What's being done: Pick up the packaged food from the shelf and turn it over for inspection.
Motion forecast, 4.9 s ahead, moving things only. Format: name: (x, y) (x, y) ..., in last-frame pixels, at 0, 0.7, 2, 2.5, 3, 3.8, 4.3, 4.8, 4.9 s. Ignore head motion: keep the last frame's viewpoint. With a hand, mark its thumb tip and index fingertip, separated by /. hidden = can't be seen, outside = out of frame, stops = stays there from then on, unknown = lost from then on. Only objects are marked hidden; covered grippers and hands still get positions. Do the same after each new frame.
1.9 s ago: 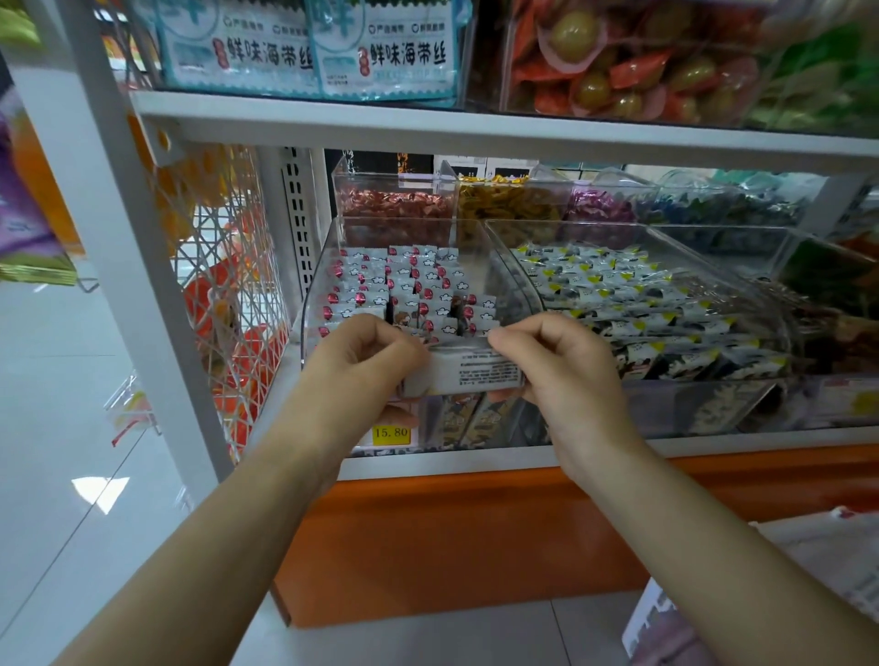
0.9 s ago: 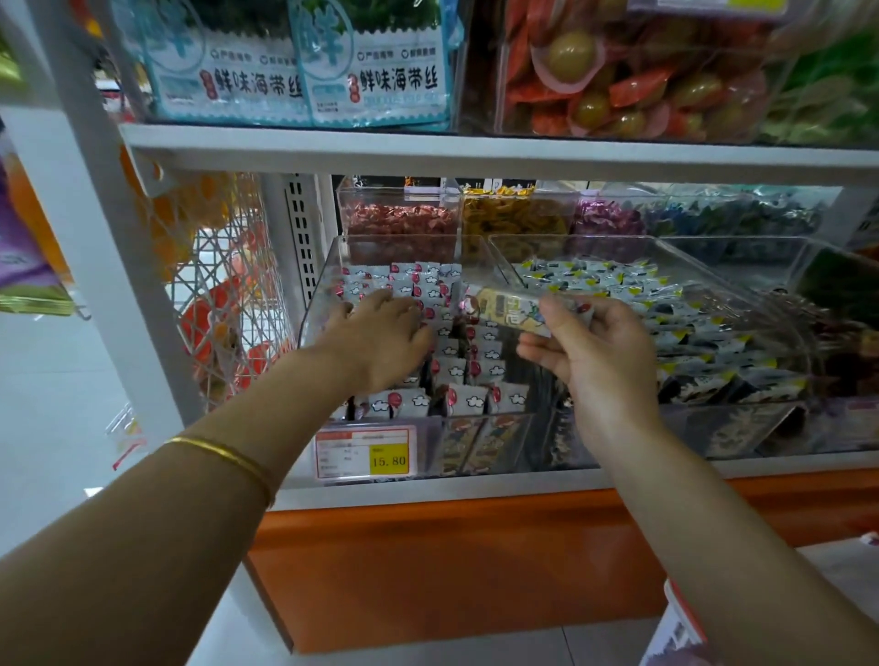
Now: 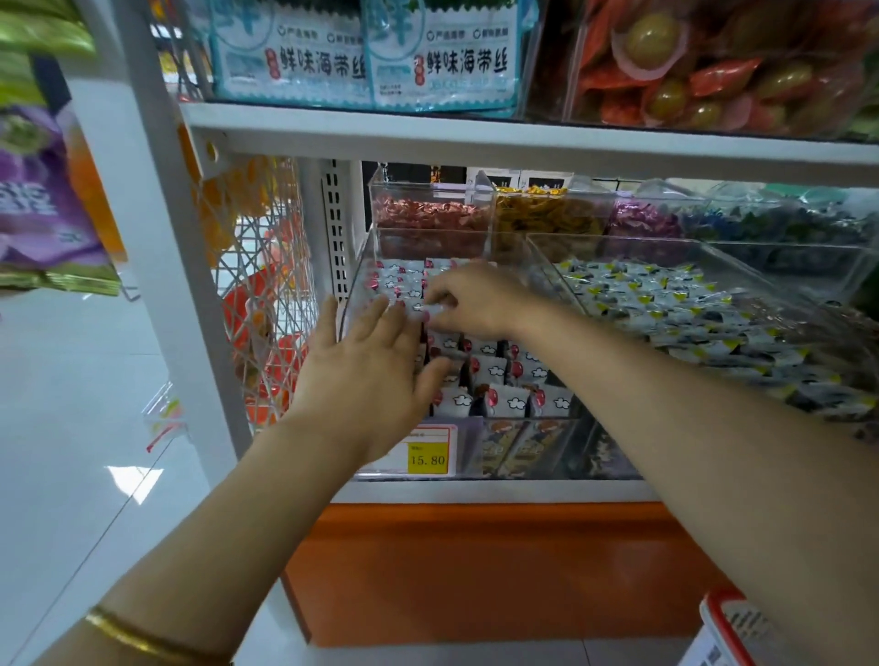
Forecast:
small white and yellow snack packet: hidden (449, 263) (527, 350) (505, 365) (516, 395) (498, 402) (516, 334) (531, 265) (509, 261)
left hand: (445, 351)/(422, 300) (431, 345)/(419, 313) (459, 389)/(474, 352) (458, 355)/(455, 340) (487, 381)/(496, 355) (464, 361)/(462, 393) (426, 301)/(438, 298) (460, 324)/(442, 330) (460, 318)/(439, 340)
right hand: (422, 314)/(425, 298) (461, 224)/(458, 234) (590, 352)/(585, 336) (556, 365)/(564, 356) (554, 369)/(560, 381) (538, 373)/(545, 403) (561, 333)/(555, 322) (545, 247)/(547, 252) (520, 241)/(528, 243)

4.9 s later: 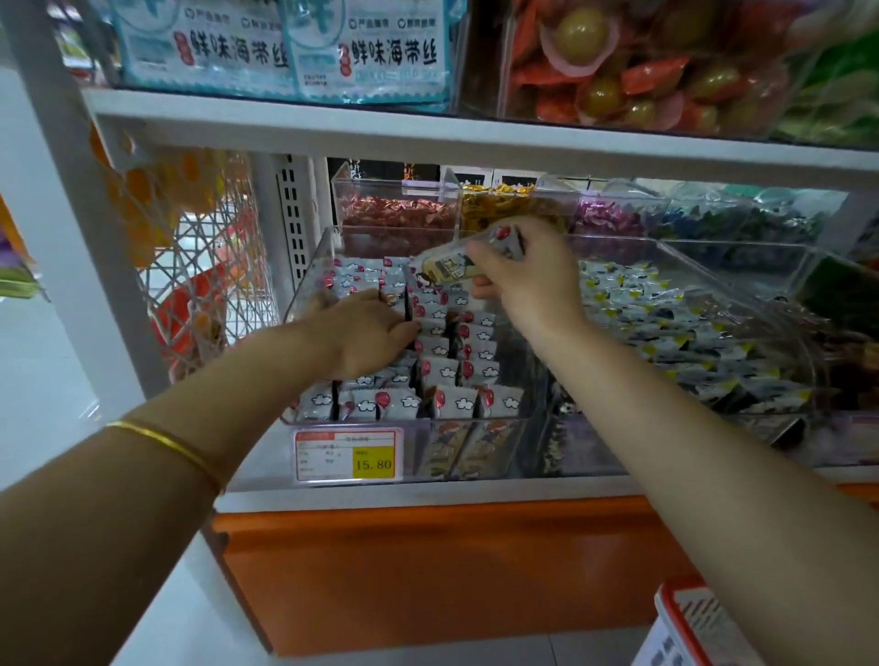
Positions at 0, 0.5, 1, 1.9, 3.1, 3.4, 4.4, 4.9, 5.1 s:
small white and yellow snack packet: (460, 260) (390, 294) hidden hidden hidden hidden hidden hidden hidden
small white and yellow snack packet: hidden hidden (394, 278) (420, 238) (461, 342) (456, 355) (455, 379) (497, 299) (516, 266)
left hand: (413, 318)/(396, 340) (405, 336)/(396, 297) (381, 334)/(367, 299) (345, 311)/(353, 272) (403, 365)/(422, 346) (404, 340)/(422, 327) (417, 341)/(421, 365) (375, 263)/(384, 273) (409, 287)/(385, 307)
right hand: (470, 239)/(479, 241) (377, 293)/(383, 282) (395, 266)/(390, 260) (460, 206)/(462, 217) (533, 319)/(527, 337) (501, 359)/(501, 330) (499, 336)/(504, 369) (522, 293)/(527, 281) (528, 255)/(538, 252)

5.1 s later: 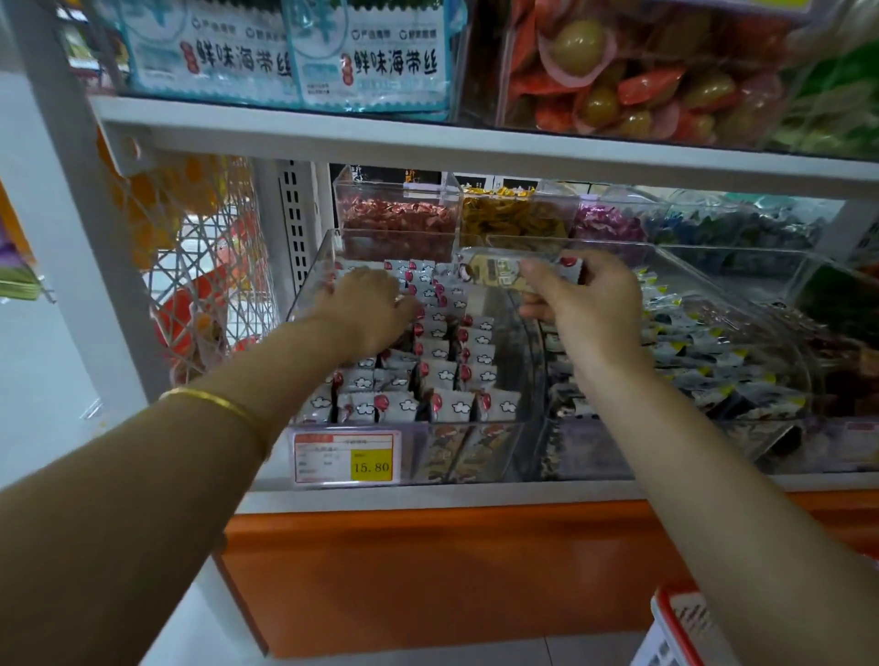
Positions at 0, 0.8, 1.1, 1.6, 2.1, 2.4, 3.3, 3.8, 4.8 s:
small white and yellow snack packet: (515, 271) (403, 265) (392, 294) hidden hidden hidden hidden hidden hidden
small white and yellow snack packet: hidden hidden hidden (394, 278) (446, 270) (426, 342) (447, 342) (441, 349) (445, 398)
left hand: (410, 290)/(385, 310) (423, 324)/(403, 313) (417, 324)/(403, 299) (415, 322)/(397, 295) (370, 302)/(365, 287) (359, 334)/(383, 354) (381, 364)/(377, 370) (377, 347)/(404, 325) (402, 362)/(383, 384)
right hand: (526, 260)/(537, 257) (391, 258)/(397, 234) (391, 278)/(386, 294) (388, 262)/(394, 260) (490, 250)/(481, 256) (484, 348)/(476, 324) (513, 352)/(511, 328) (499, 345)/(497, 332) (480, 355)/(485, 380)

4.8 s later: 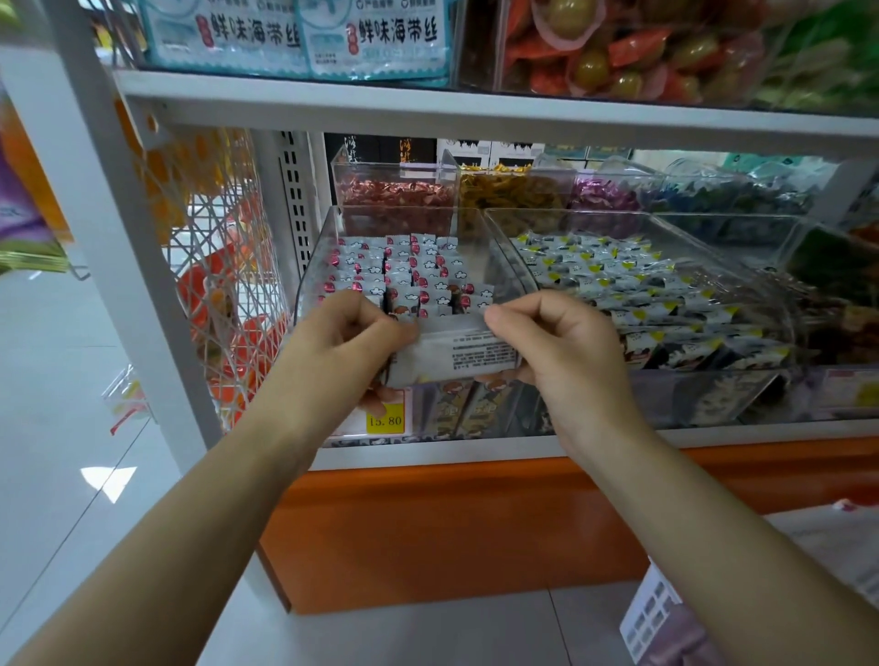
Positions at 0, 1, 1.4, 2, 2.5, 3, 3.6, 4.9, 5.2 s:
small white and yellow snack packet: (452, 350) (488, 224) (453, 212) (396, 255) hidden hidden hidden hidden hidden
small white and yellow snack packet: hidden hidden hidden hidden (399, 249) (442, 242) (427, 307) (453, 343) (443, 348)
left hand: (411, 318)/(394, 340) (422, 249)/(405, 238) (431, 270)/(401, 259) (419, 284)/(398, 255) (415, 280)/(386, 263) (367, 257)/(379, 263) (350, 306)/(363, 307) (412, 340)/(414, 314) (401, 324)/(399, 341)
right hand: (483, 310)/(488, 331) (501, 215)/(515, 199) (466, 192)/(473, 186) (386, 248)/(386, 242) (393, 227)/(400, 226) (484, 220)/(480, 223) (487, 326)/(478, 300) (492, 311)/(493, 330) (482, 310)/(484, 340)

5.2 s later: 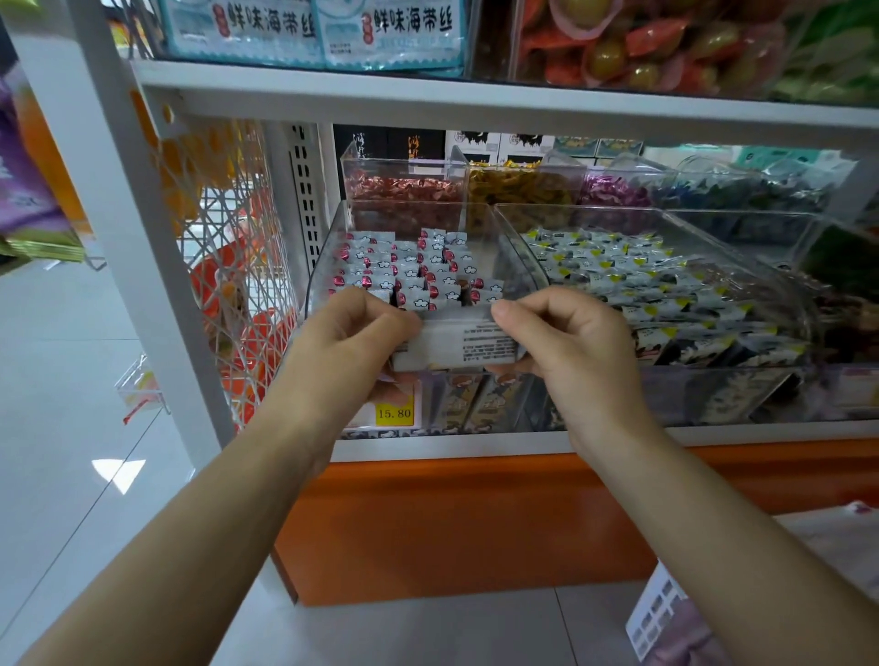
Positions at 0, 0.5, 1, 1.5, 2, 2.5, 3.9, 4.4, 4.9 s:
small white and yellow snack packet: (455, 341) (468, 330) (470, 292) (442, 193) (411, 219) hidden hidden hidden hidden
small white and yellow snack packet: (457, 398) (457, 398) (457, 398) (457, 398) (457, 398) (457, 398) (476, 296) stops
left hand: (412, 316)/(410, 333) (431, 323)/(432, 316) (404, 260)/(425, 312) (433, 257)/(417, 246) (431, 262)/(403, 249) (416, 272)/(399, 260) (392, 273)/(423, 315) (414, 319)/(428, 329) (422, 316)/(433, 330)
right hand: (493, 303)/(496, 333) (512, 295)/(501, 320) (498, 276)/(488, 282) (446, 165)/(460, 154) (402, 216)/(406, 201) (444, 201)/(430, 195) (542, 294)/(529, 277) (535, 299)/(523, 272) (548, 295)/(545, 277)

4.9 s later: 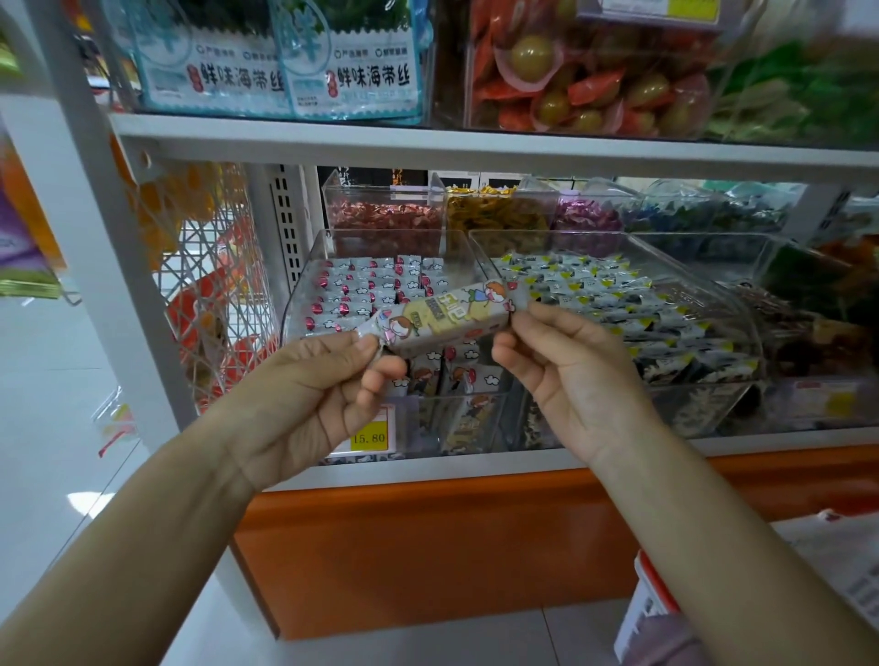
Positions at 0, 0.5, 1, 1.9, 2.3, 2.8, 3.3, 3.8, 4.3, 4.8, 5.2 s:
small white and yellow snack packet: (444, 319) (447, 322) (442, 329) (441, 346) (444, 363) (449, 356) (471, 323) (424, 367) (417, 402) stops
small white and yellow snack packet: hidden hidden hidden hidden hidden hidden hidden hidden hidden (421, 360) (442, 313)
left hand: (388, 345)/(398, 358) (384, 340)/(392, 358) (361, 339)/(364, 347) (399, 348)/(402, 310) (410, 339)/(392, 350) (423, 354)/(430, 335) (411, 363)/(404, 308) (410, 414)/(389, 327) (407, 407)/(377, 317) (410, 396)/(374, 307) (391, 342)/(360, 279)
right hand: (510, 321)/(506, 304) (513, 310)/(499, 293) (516, 299)/(489, 321) (479, 330)/(482, 330) (477, 332)/(485, 353) (489, 321)/(484, 342) (501, 307)/(506, 274) (423, 354)/(426, 312) (431, 339)/(408, 352) (409, 352)/(412, 346) (468, 266)/(466, 272)

